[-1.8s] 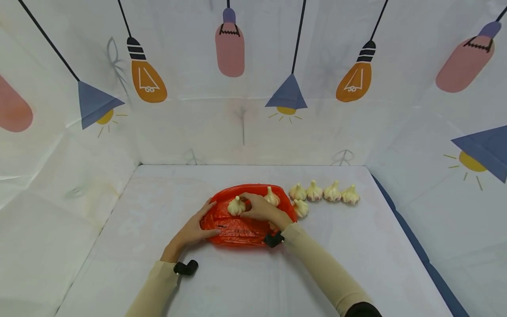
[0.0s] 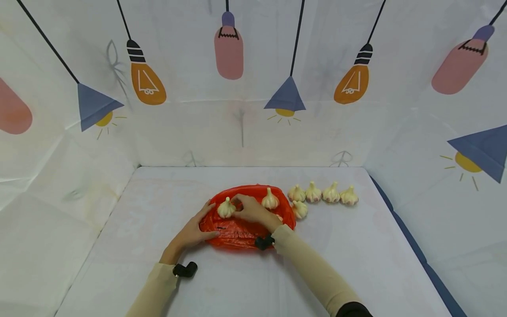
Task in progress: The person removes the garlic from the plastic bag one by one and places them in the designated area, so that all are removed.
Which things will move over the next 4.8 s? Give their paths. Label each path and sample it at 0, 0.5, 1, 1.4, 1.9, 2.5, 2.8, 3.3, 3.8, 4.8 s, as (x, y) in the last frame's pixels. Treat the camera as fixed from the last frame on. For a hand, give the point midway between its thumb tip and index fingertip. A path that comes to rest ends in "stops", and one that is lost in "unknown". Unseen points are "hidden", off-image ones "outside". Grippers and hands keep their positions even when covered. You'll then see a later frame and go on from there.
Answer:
white garlic bulb: (227, 209) (224, 210) (224, 210) (224, 210) (226, 209) (232, 203) (242, 199) (268, 194) (290, 194) (315, 201)
right hand: (230, 211) (225, 210) (224, 211) (224, 213) (226, 212) (234, 205) (245, 202) (273, 198) (296, 199) (322, 207)

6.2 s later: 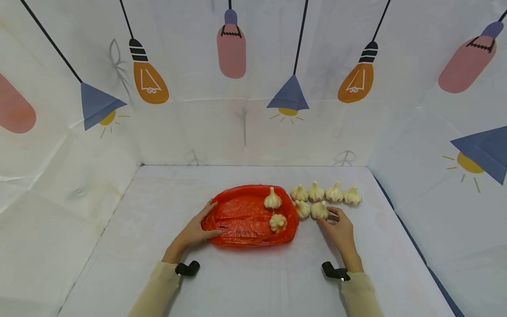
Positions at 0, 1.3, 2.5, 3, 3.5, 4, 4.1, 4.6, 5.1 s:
white garlic bulb: (273, 200) (273, 200) (271, 200) (266, 201) (246, 211) stops
right hand: (326, 216) (324, 207) (268, 192) (263, 197) (245, 204) (241, 210) stops

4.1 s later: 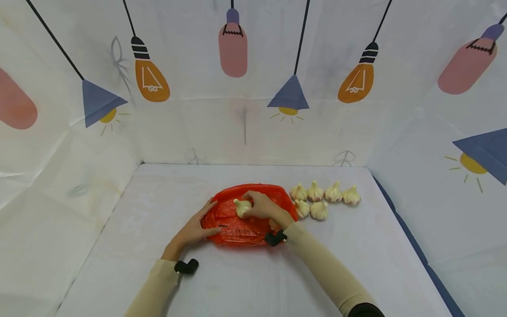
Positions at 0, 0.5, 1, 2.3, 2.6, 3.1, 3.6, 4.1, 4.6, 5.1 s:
white garlic bulb: (243, 208) (242, 210) (242, 210) (253, 188) (259, 185) (277, 182) (295, 181) (310, 186) (324, 190) (336, 194)
right hand: (241, 211) (242, 211) (242, 211) (256, 188) (263, 185) (283, 183) (301, 182) (316, 188) (333, 192) (345, 197)

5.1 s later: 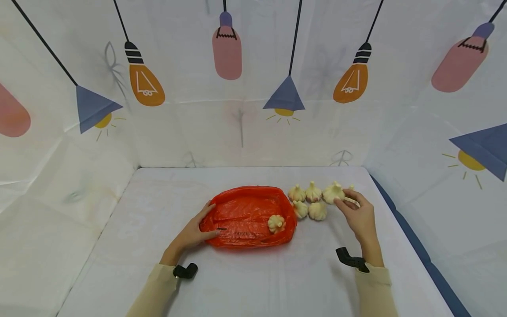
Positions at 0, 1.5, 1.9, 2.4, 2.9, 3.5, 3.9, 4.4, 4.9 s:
white garlic bulb: (334, 194) (334, 207) stops
right hand: (342, 197) (343, 209) (342, 209) (342, 208) (341, 208) (343, 209) (343, 201) (313, 187) (267, 197)

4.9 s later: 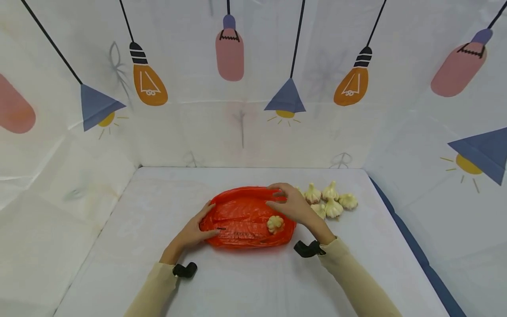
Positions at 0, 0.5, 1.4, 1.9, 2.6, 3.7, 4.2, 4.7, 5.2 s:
small lobed garlic bulb: (276, 225) (276, 225) (268, 230) (254, 230) (250, 227) (239, 217) (238, 211) stops
right hand: (267, 198) (262, 212) (261, 220) (248, 226) (248, 228) (238, 219) (237, 210) (240, 208) (242, 209)

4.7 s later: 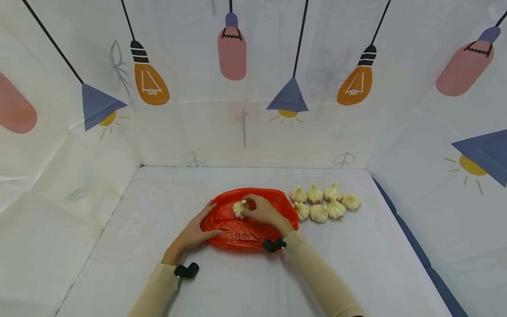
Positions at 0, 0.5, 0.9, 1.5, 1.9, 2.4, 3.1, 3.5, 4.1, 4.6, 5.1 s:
small lobed garlic bulb: (241, 210) (241, 209) (241, 209) (239, 210) (238, 211) (238, 211) (239, 210) (239, 208) (242, 205) (243, 200) (247, 199)

